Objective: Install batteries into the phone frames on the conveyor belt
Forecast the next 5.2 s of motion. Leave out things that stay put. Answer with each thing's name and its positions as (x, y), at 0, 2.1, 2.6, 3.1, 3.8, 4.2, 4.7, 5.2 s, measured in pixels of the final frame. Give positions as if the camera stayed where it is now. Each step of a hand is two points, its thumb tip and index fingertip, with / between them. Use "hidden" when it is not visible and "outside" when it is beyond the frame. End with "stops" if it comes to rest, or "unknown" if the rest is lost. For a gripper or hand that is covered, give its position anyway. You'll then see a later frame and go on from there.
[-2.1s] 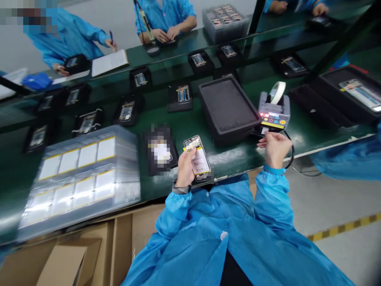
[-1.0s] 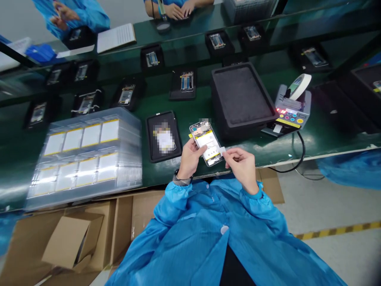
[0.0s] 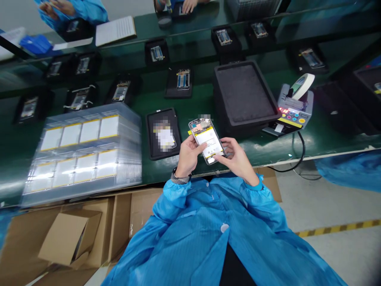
phone frame: (207, 140) (151, 64) (147, 70) (143, 78) stops
black foam tray: (244, 94) (150, 67) hidden hidden (143, 85) stops
phone frame: (183, 79) (183, 79) (183, 79) (183, 79) (200, 65) (202, 66) (196, 69) (174, 73)
left hand: (211, 143)/(204, 133) (142, 61)/(141, 68) unknown
right hand: (213, 155)/(219, 144) (250, 152)/(246, 155) (248, 152)/(246, 154) (248, 152)/(246, 154) (248, 152)/(246, 154) (249, 152)/(245, 154) (249, 152)/(245, 153) (233, 154)/(231, 156)

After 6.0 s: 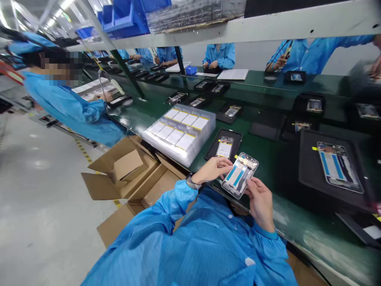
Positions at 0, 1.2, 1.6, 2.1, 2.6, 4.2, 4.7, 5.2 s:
phone frame: (240, 175) (263, 176) (262, 174) (266, 172) (265, 175) (257, 183) (261, 178) (266, 170)
white battery with yellow edges: hidden hidden (243, 172) (253, 178) (254, 182) (247, 187) (253, 181) (260, 174)
small piece of white tape: hidden hidden (374, 226) (374, 226) (374, 226) (374, 226) (370, 229) (266, 188)
right hand: (246, 180)/(244, 179) (261, 184)/(259, 182) (260, 181)/(256, 181) (266, 181)/(261, 180) (264, 173)/(264, 176) (378, 237)/(370, 242) (370, 232)/(370, 238) (264, 185)/(262, 192)

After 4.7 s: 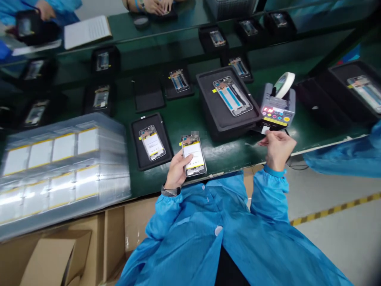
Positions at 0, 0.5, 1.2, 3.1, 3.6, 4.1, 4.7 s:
phone frame: (193, 154) (190, 145) (187, 146) (99, 96) stops
phone frame: (178, 80) (178, 80) (178, 80) (153, 81) (147, 82) (133, 89) (160, 121)
white battery with yellow edges: (193, 156) (191, 148) (188, 149) (99, 98) stops
white battery with yellow edges: hidden hidden hidden (57, 148) (60, 139) (63, 125) (166, 126)
small piece of white tape: (265, 130) (203, 158) hidden hidden hidden hidden hidden
left hand: (195, 156)/(194, 148) (197, 147)/(191, 138) (194, 149)/(189, 140) (33, 148)/(9, 162) unknown
right hand: (265, 131)/(267, 135) (201, 156)/(205, 160) (193, 157)/(199, 157) (157, 92)/(167, 84) (144, 85)/(157, 74) (136, 84)/(141, 89) (173, 130)/(176, 122)

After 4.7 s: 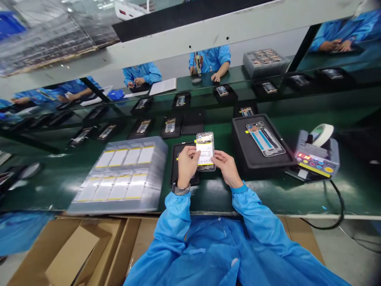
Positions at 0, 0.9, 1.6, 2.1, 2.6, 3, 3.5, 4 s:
phone frame: (205, 151) (211, 162) (215, 166) (214, 166) (217, 169) (215, 166) (220, 168) (218, 161)
white battery with yellow edges: (204, 153) (211, 165) (215, 169) (214, 169) (217, 173) (215, 168) (219, 170) (219, 164)
small piece of white tape: (302, 174) (302, 174) (302, 174) (302, 174) (302, 174) (302, 174) (302, 173) (233, 178)
left hand: (201, 152)/(197, 150) (209, 158)/(206, 161) (216, 158)/(213, 163) (216, 159)/(212, 165) (219, 163)/(216, 163) (215, 163)/(212, 163) (220, 164)/(217, 163) (218, 158)/(216, 159)
right hand: (210, 158)/(211, 152) (214, 163)/(217, 160) (217, 159)/(221, 161) (217, 159)/(220, 162) (216, 159)/(223, 165) (306, 179)/(308, 182) (303, 174)/(303, 176) (233, 181)/(235, 184)

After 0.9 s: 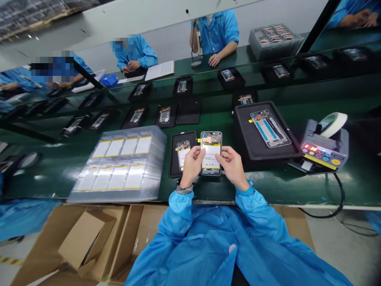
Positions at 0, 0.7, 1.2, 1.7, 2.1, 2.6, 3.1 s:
phone frame: (211, 153) (215, 158) (214, 158) (216, 161) (213, 158) (219, 160) (218, 153)
white battery with yellow edges: (211, 156) (215, 161) (214, 161) (217, 165) (215, 160) (219, 162) (220, 156)
small piece of white tape: (307, 166) (307, 166) (307, 166) (307, 166) (307, 166) (306, 165) (234, 170)
left hand: (208, 150)/(206, 152) (217, 149)/(213, 155) (217, 150)/(212, 156) (220, 154)/(216, 154) (215, 155)/(212, 154) (220, 155)/(217, 155) (218, 150)/(216, 150)
right hand: (214, 154)/(217, 151) (217, 150)/(221, 152) (217, 150)/(220, 153) (216, 150)/(223, 157) (310, 171)/(311, 175) (306, 166)/(306, 169) (234, 173)/(235, 176)

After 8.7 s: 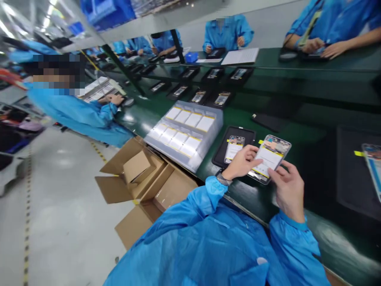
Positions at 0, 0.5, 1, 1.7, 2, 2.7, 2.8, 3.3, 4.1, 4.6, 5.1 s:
phone frame: (269, 158) (268, 163) (268, 168) (267, 170) (266, 171) (268, 173) (266, 174) (257, 169) (272, 168) (270, 163) (270, 163)
white battery with yellow edges: (267, 160) (266, 167) (266, 172) (265, 174) (264, 175) (266, 176) (265, 178) (255, 171) (272, 172) (271, 167) (270, 167)
small piece of white tape: outside outside outside outside outside outside outside outside (299, 202) (281, 184) hidden
left hand: (262, 160)/(258, 154) (270, 159)/(262, 157) (276, 160)/(269, 158) (273, 163)/(268, 160) (273, 164)/(268, 161) (276, 164)/(269, 161) (275, 168)/(269, 164) (259, 164)/(257, 162) (279, 172)/(271, 158) (277, 167)/(270, 154) (277, 167)/(270, 154)
right hand: (265, 169)/(276, 160) (271, 163)/(276, 160) (276, 161)/(275, 167) (277, 163)/(276, 164) (274, 164)/(275, 167) (272, 163)/(274, 167) (273, 164)/(274, 166) outside (305, 206)/(301, 211) (278, 182)/(277, 189) (276, 183)/(285, 181)

